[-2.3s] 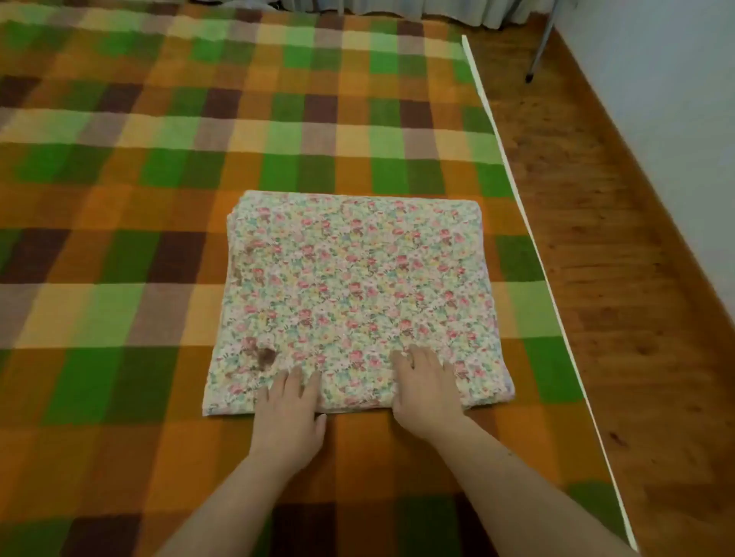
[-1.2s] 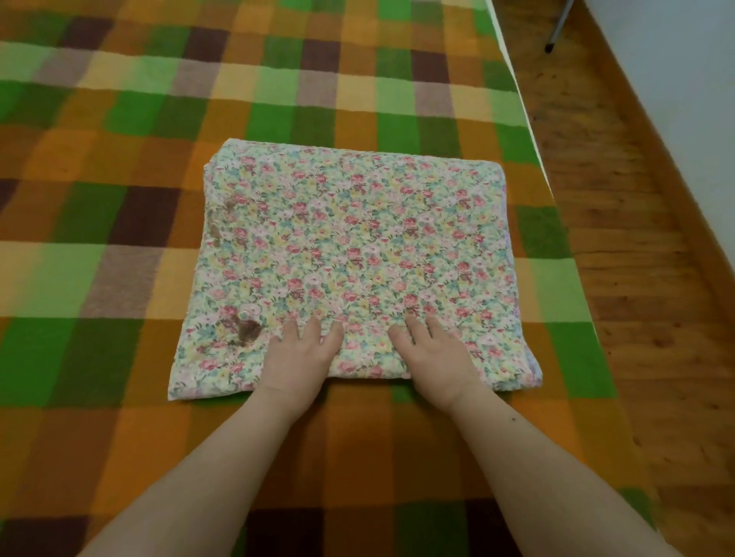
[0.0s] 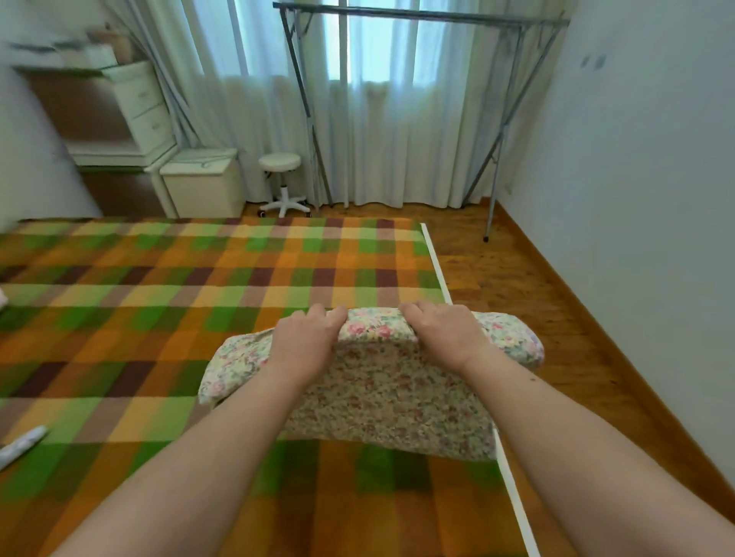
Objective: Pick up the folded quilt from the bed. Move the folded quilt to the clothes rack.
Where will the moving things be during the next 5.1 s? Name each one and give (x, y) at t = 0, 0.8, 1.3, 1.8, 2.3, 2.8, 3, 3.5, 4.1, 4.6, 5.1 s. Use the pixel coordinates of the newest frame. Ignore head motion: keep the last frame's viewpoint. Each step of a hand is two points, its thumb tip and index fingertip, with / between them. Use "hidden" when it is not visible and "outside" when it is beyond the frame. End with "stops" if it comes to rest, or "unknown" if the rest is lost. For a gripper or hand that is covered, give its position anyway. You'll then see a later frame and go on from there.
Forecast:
floral quilt: (377, 379) (501, 357) (703, 335) (712, 295) (660, 199) (634, 157) (636, 143) (609, 121) (543, 86) (531, 82) (516, 68)
left hand: (318, 329)/(336, 305) (462, 268)/(490, 232) (725, 245)/outside outside (681, 115)/(696, 94) (650, 77)/(661, 63) (652, 67)/(663, 53) (613, 54)/(623, 43) (540, 33)/(547, 26) (527, 36)/(532, 29) (514, 26)/(518, 18)
right hand: (427, 322)/(405, 307) (629, 277)/(597, 239) outside outside outside (726, 88)/(711, 60) (722, 76)/(706, 52) (671, 62)/(660, 39) (586, 41)/(577, 25) (565, 38)/(556, 28) (547, 26)/(541, 18)

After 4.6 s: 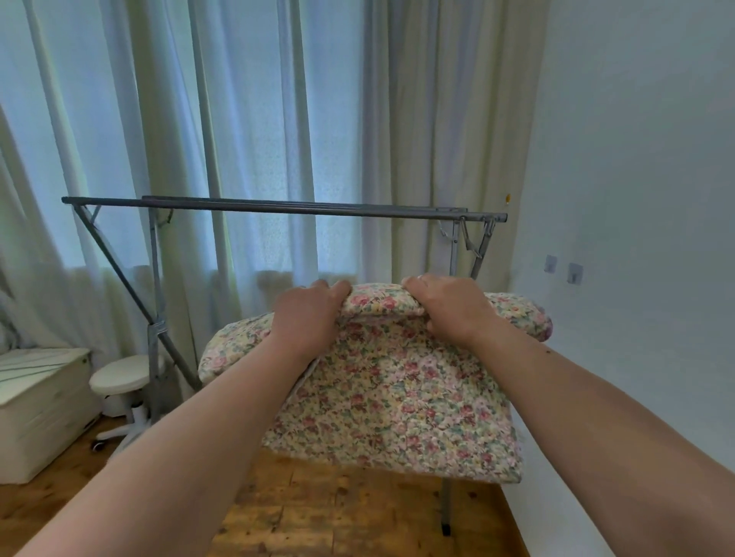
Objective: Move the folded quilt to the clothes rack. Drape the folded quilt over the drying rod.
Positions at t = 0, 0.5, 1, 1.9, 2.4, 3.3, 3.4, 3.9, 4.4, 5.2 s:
floral quilt: (385, 381) (390, 310) (345, 280) (336, 258) (336, 254) (327, 256) (329, 258) (328, 252) (334, 232) (351, 232)
left hand: (324, 307)/(339, 289) (346, 260)/(356, 245) (313, 238)/(322, 228) (309, 228)/(314, 216) (309, 216)/(306, 207) (316, 217)/(299, 209) (318, 217)/(299, 210) (319, 209)/(304, 201) (324, 181)/(308, 169) (340, 180)/(324, 177)
right hand: (432, 307)/(407, 284) (421, 258)/(407, 243) (372, 240)/(362, 228) (358, 225)/(347, 215) (357, 219)/(350, 208) (340, 210)/(358, 207) (341, 212)/(357, 208) (347, 203)/(365, 200) (354, 176)/(371, 170) (364, 176)/(373, 168)

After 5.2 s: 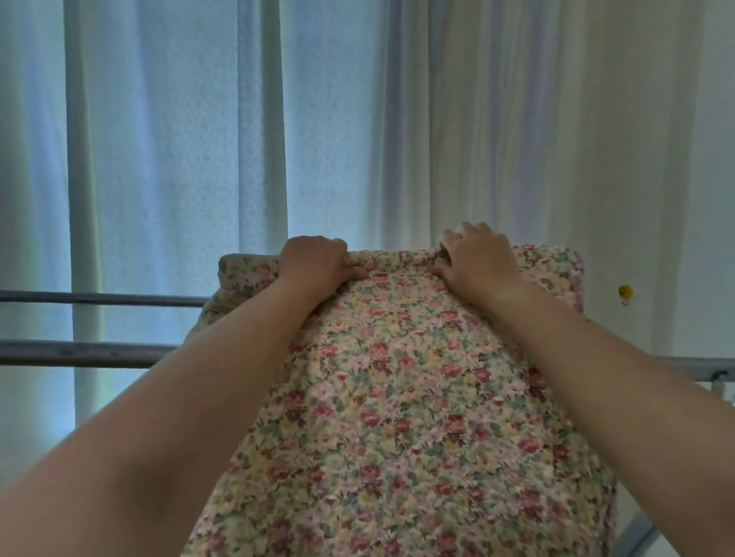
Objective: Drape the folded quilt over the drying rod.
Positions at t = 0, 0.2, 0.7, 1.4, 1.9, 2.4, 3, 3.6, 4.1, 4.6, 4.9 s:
floral quilt: (402, 408) (401, 416) (395, 468) (394, 517) (385, 529) (387, 526) (390, 496) (386, 474) (398, 493) (398, 524) (395, 537)
left hand: (369, 269)/(329, 264) (370, 274)/(328, 271) (369, 280)/(357, 289) (231, 402)/(168, 416) (221, 370)/(228, 388) (221, 345)/(237, 364) (212, 285)/(216, 301) (256, 296)/(238, 298) (251, 324)/(251, 331) (248, 369)/(224, 392) (242, 358)/(228, 392)
right hand: (430, 262)/(447, 244) (394, 308)/(409, 281) (404, 408)/(403, 333) (400, 406)/(401, 324) (424, 400)/(441, 332) (538, 451)/(593, 432) (589, 350)/(621, 330) (559, 324)/(569, 341) (579, 356)/(589, 333) (563, 401)/(599, 363) (556, 408)/(597, 362)

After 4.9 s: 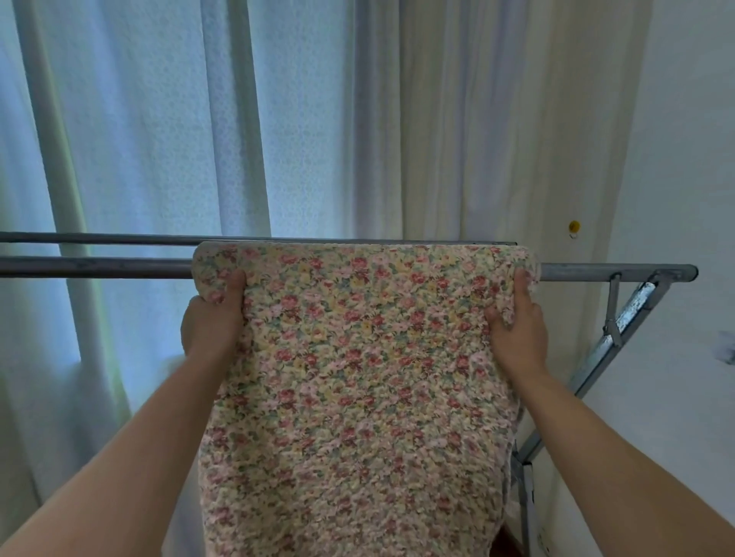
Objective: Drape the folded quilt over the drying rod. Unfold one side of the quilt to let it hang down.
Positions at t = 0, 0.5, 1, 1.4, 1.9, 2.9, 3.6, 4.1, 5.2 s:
floral quilt: (362, 393) (373, 352) (374, 352) (376, 361) (372, 374) (391, 385) (391, 378) (387, 373) (391, 396)
left hand: (234, 266)/(224, 301) (232, 226)/(202, 213) (255, 218)/(242, 232) (258, 239)/(245, 246) (252, 269)/(214, 293) (260, 323)/(273, 302) (302, 334)/(286, 337) (315, 323)/(289, 344) (367, 361)/(402, 331)
right hand: (488, 303)/(521, 265) (498, 228)/(538, 205) (502, 230)/(509, 239) (504, 244)/(500, 262) (500, 274)/(533, 256) (353, 336)/(360, 302) (340, 368)/(337, 359) (304, 419)/(340, 360) (409, 374)/(407, 337)

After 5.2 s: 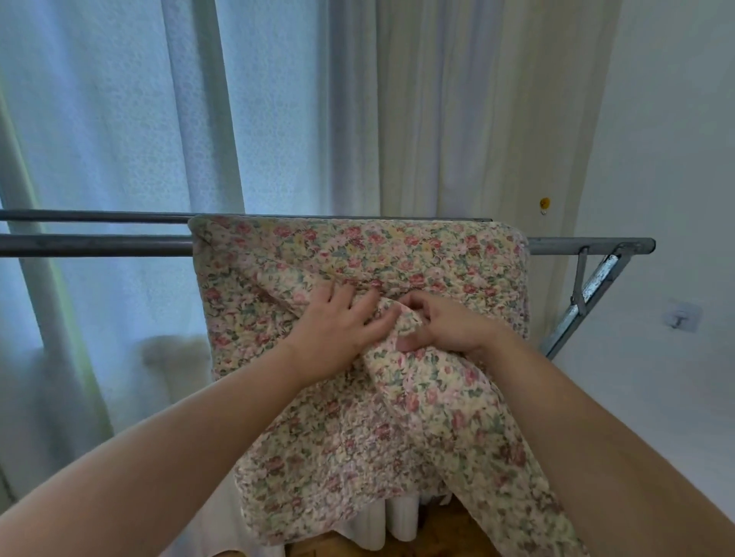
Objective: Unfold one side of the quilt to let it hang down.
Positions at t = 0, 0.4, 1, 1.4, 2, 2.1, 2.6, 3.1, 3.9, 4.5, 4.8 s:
floral quilt: (373, 368) (366, 355) (368, 354) (372, 330) (365, 323) (361, 323) (369, 322) (368, 321) (365, 347) (361, 354) (359, 349)
left hand: (349, 335)/(383, 305) (361, 292)/(366, 268) (361, 287)/(367, 258) (362, 269)/(349, 248) (338, 246)/(325, 246) (333, 235)/(324, 236) (318, 202)/(299, 212) (230, 245)/(222, 275) (230, 251)/(219, 275) stops
right hand: (390, 346)/(388, 311) (368, 370)/(419, 288) (476, 321)/(472, 284) (470, 181)/(457, 160) (371, 199)/(391, 146) (372, 220)/(385, 153) (418, 229)/(386, 204) (401, 187)/(378, 173) (424, 233)/(432, 235) (464, 237)/(494, 227) (479, 240)/(497, 229)

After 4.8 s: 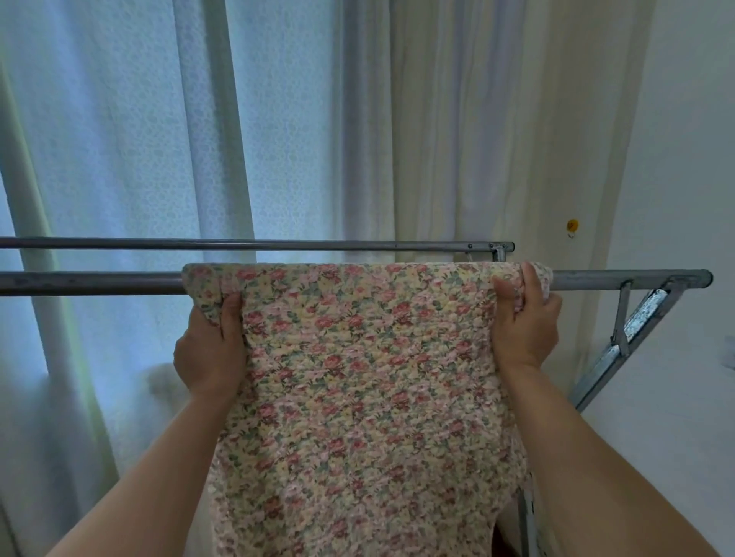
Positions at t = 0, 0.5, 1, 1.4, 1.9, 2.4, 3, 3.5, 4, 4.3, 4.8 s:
floral quilt: (367, 402) (379, 412) (383, 415) (383, 423) (387, 419) (390, 413) (394, 421) (399, 422) stops
left hand: (227, 293)/(211, 309) (240, 330)/(225, 348) (259, 397)/(243, 415) (259, 371)/(234, 367) (242, 284)/(236, 319) (253, 350)/(246, 370) (250, 334)/(230, 335) (243, 303)/(240, 337) (258, 367)/(252, 398) (254, 310)/(231, 328) (253, 307)/(253, 342)
right hand: (507, 277)/(526, 262) (514, 319)/(527, 296) (499, 386)/(501, 363) (491, 372)/(498, 369) (525, 280)/(556, 282) (512, 337)/(527, 341) (509, 336)/(548, 314) (540, 305)/(543, 315) (518, 368)/(528, 368) (530, 312)/(552, 309) (538, 303)/(537, 319)

